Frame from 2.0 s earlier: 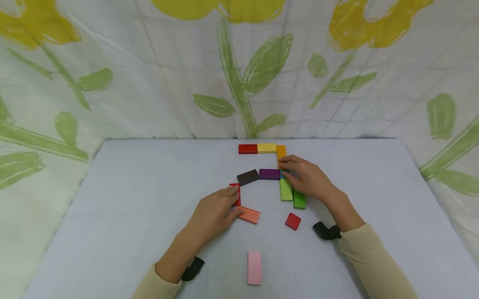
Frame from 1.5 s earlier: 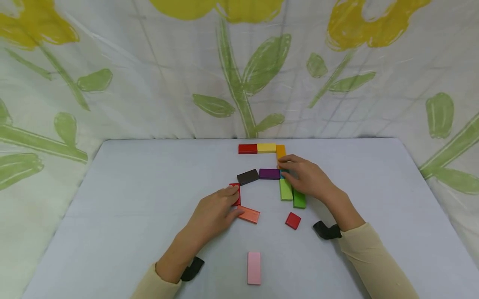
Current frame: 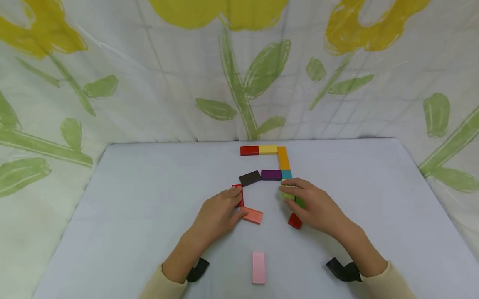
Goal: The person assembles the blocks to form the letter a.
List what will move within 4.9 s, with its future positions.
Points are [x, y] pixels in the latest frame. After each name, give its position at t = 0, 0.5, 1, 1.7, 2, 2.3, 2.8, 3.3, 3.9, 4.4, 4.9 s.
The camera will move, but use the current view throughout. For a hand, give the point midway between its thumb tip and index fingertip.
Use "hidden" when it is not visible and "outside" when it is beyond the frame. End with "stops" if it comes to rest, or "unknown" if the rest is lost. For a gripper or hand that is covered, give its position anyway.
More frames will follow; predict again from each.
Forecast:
pink rectangular block: [258, 267] [258, 267] [258, 267] [258, 267] [258, 267] [258, 267] [258, 267] [259, 264] [260, 263] [258, 262] [270, 243]
right hand: [279, 197] [274, 218] [274, 228] [267, 240] [262, 247] [257, 252] [249, 262] [246, 264] [250, 265] [250, 266] [265, 247]

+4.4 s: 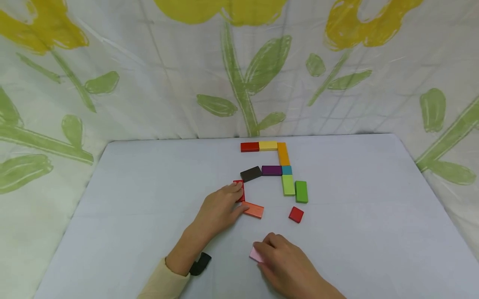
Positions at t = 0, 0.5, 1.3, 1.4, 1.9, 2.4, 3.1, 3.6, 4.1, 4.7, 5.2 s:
pink rectangular block: [260, 256] [271, 236] [306, 209] [308, 209] [313, 211] [313, 210] [311, 211] stops
small red square block: [296, 214] [296, 214] [296, 214] [296, 214] [296, 214] [296, 214] [296, 214] [296, 214] [296, 214] [294, 215] [290, 207]
right hand: [252, 259] [266, 241] [301, 212] [303, 212] [306, 213] [307, 211] [304, 213] [301, 213] [289, 217] [288, 219] [285, 212]

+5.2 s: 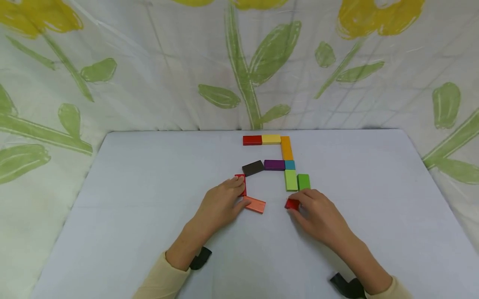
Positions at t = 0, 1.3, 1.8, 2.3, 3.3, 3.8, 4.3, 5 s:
right hand: [287, 208] [288, 203] [288, 203] [301, 207] [304, 195] [298, 188] [300, 186] [306, 184]

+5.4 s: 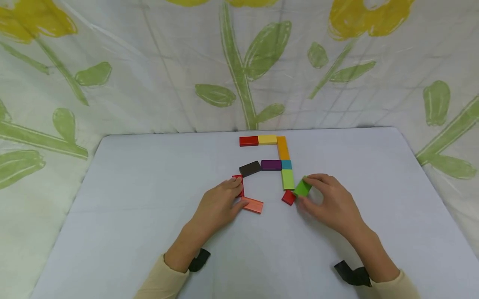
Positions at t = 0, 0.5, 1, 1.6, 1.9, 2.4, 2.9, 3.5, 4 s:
darker green rectangular block: [302, 189] [290, 201] [277, 214] [274, 218] [272, 221] [274, 218] [274, 213] stops
right hand: [300, 191] [287, 204] [272, 218] [268, 223] [271, 224] [275, 220] [275, 215] [273, 213] [276, 209]

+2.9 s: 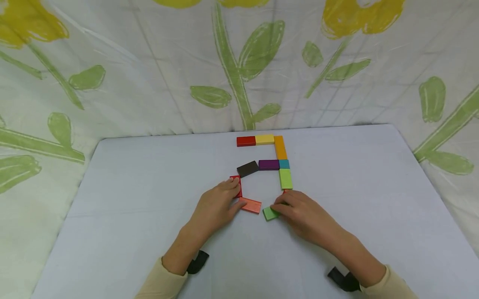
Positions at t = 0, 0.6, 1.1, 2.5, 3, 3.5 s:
right hand: [273, 215] [271, 212] [274, 209] [303, 207] [298, 208] unknown

